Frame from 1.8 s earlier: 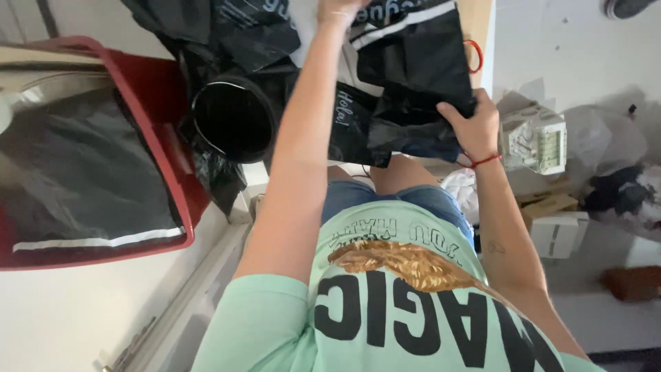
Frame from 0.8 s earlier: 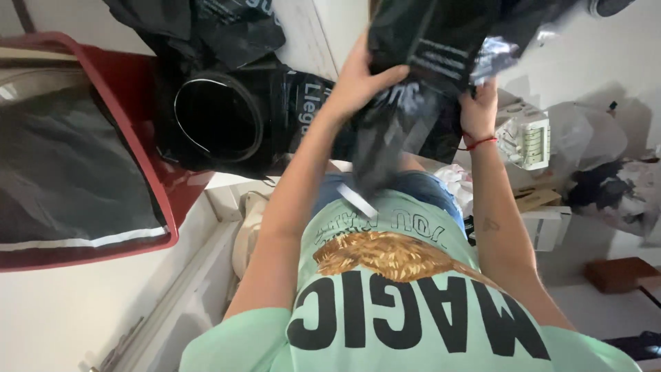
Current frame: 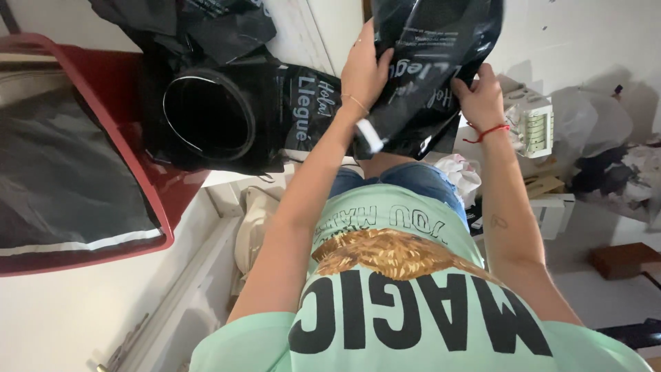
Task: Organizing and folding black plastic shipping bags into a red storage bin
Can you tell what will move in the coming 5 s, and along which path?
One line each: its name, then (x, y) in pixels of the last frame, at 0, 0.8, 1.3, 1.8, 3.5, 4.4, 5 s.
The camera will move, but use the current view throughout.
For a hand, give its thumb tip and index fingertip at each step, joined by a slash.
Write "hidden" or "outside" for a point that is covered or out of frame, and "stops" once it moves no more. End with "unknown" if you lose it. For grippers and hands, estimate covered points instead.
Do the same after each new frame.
stack of black shipping bags: (434, 129) (430, 133) (430, 133) (430, 133) (436, 120) (418, 84) (333, 119)
small black printed shipping bag: (429, 67) (432, 69) (437, 64) (412, 64) (463, 70) hidden hidden
left hand: (390, 49)/(377, 18) (401, 35)/(392, 29) (411, 24)/(412, 11) (340, 76)/(344, 48) unknown
right hand: (457, 80)/(472, 78) (481, 55)/(484, 53) (496, 17)/(504, 7) (416, 59)/(449, 27) (448, 68)/(485, 46) (451, 64)/(465, 58) (376, 87)/(416, 38)

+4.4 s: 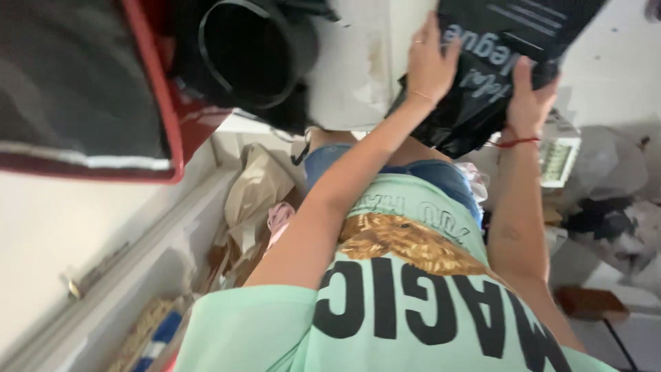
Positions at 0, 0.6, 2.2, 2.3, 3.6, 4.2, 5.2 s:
stack of black shipping bags: (485, 72) (409, 80) (311, 81) stops
black shipping bag with white strip: hidden hidden hidden hidden hidden (336, 65) (405, 37)
left hand: (457, 38)/(431, 9) (376, 47)/(380, 35) outside outside unknown
right hand: (524, 60)/(539, 58) (459, 58)/(543, 6) (413, 13)/(349, 19) (424, 5)/(353, 4) (429, 48)/(426, 28) (393, 102)/(391, 43) (432, 90)/(480, 48)

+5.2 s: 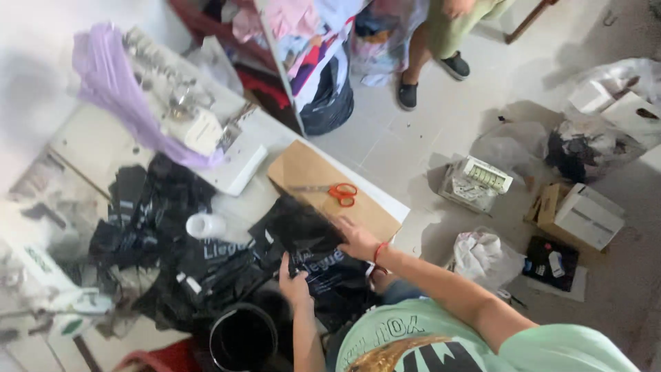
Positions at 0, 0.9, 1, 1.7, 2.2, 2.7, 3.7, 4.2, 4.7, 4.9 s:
stack of black shipping bags: (325, 274) (325, 274) (325, 274) (314, 276) (305, 267) (303, 274) stops
black shipping bag with white strip: (305, 248) (290, 257) (298, 255) (300, 259) (301, 254) (297, 261) stops
brown cardboard box: (333, 194) (333, 194) (333, 194) (333, 194) (333, 194) (333, 194) (348, 210) (352, 206) (350, 201) (346, 189)
left hand: (305, 272)/(286, 252) (315, 271)/(294, 258) (319, 271)/(298, 256) (329, 295)/(309, 279) (323, 296)/(315, 290) (314, 294)/(292, 287) (361, 261)/(338, 249) (341, 244)/(335, 243) (339, 238)/(328, 233) (342, 267)/(333, 257)
right hand: (337, 248)/(328, 218) (315, 268)/(311, 251) (323, 250)/(322, 247) (319, 233)/(315, 216) (294, 214)/(289, 204) (309, 235)/(295, 223) (356, 217)/(358, 186) (346, 195)/(336, 176) (347, 202)/(350, 182) (340, 219)/(332, 208)

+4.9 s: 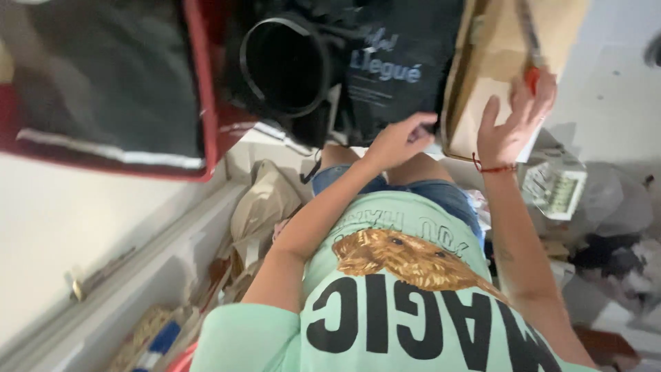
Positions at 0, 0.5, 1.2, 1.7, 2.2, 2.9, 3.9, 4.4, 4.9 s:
wrinkled black printed shipping bag: (289, 124) (268, 121) (413, 152) (410, 64) (415, 45) stops
large black Hola Llegué bag: hidden hidden hidden outside outside outside (204, 33) (208, 147) (210, 240)
left hand: (430, 137)/(435, 117) (292, 134)/(276, 116) (377, 173)/(399, 173) (366, 106)/(366, 80) (301, 111)/(305, 93) (359, 72)/outside (88, 71)/(158, 49) (254, 224)/(297, 156) (82, 117)/(78, 67)
right hand: (497, 98)/(515, 79) (370, 122)/(369, 108) (439, 127)/(394, 100) outside (343, 49)/outside (409, 76)/(433, 36) outside unknown

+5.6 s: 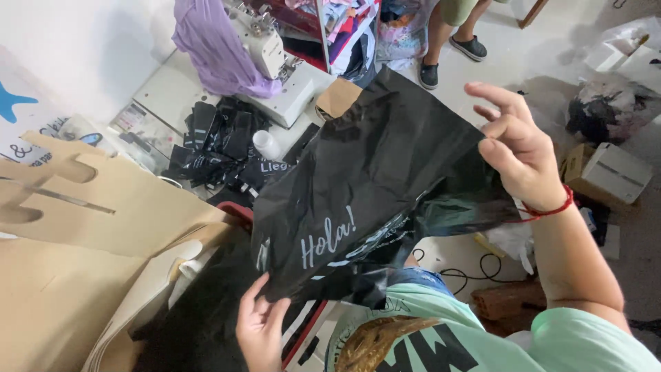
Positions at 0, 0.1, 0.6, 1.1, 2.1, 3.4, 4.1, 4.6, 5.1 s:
large black Hola Llegué bag: (372, 196) (369, 202) (277, 341) (229, 311) stops
glossy black shipping bag: hidden hidden hidden (238, 198) (255, 179) (311, 154) (337, 163) (350, 165) (353, 141)
crumpled black shipping bag: hidden hidden hidden hidden hidden (280, 161) (284, 180) (282, 185) (285, 189)
left hand: (287, 300)/(265, 277) (273, 304)/(258, 288) outside (237, 330)/(184, 325) (296, 178)/(289, 167) (309, 153)/(304, 155) (305, 173)/(298, 178) (305, 174)/(301, 179) (298, 178)/(295, 184)
right hand: (485, 139)/(486, 155) (494, 148)/(499, 163) (330, 198)/(338, 203) (229, 227)/(231, 225) (275, 164)/(269, 162) (355, 199)/(328, 153) (361, 144)/(343, 145) (359, 138)/(352, 141) (369, 115)/(356, 107)

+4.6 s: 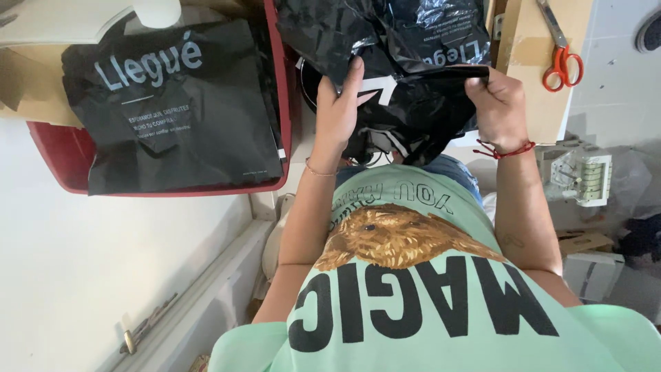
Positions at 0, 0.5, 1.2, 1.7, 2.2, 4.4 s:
glossy black shipping bag: (418, 109) (460, 70) (439, 65) outside hidden hidden
crumpled black shipping bag: (325, 36) (322, 52) (353, 114) (428, 65) (437, 66) (395, 4)
left hand: (360, 63)/(355, 52) (345, 65)/(339, 56) (348, 155)/(350, 130) (443, 29)/(450, 3) unknown
right hand: (469, 78)/(459, 69) (520, 57)/(525, 27) outside (478, 116)/(469, 73) (456, 63)/(480, 55) unknown

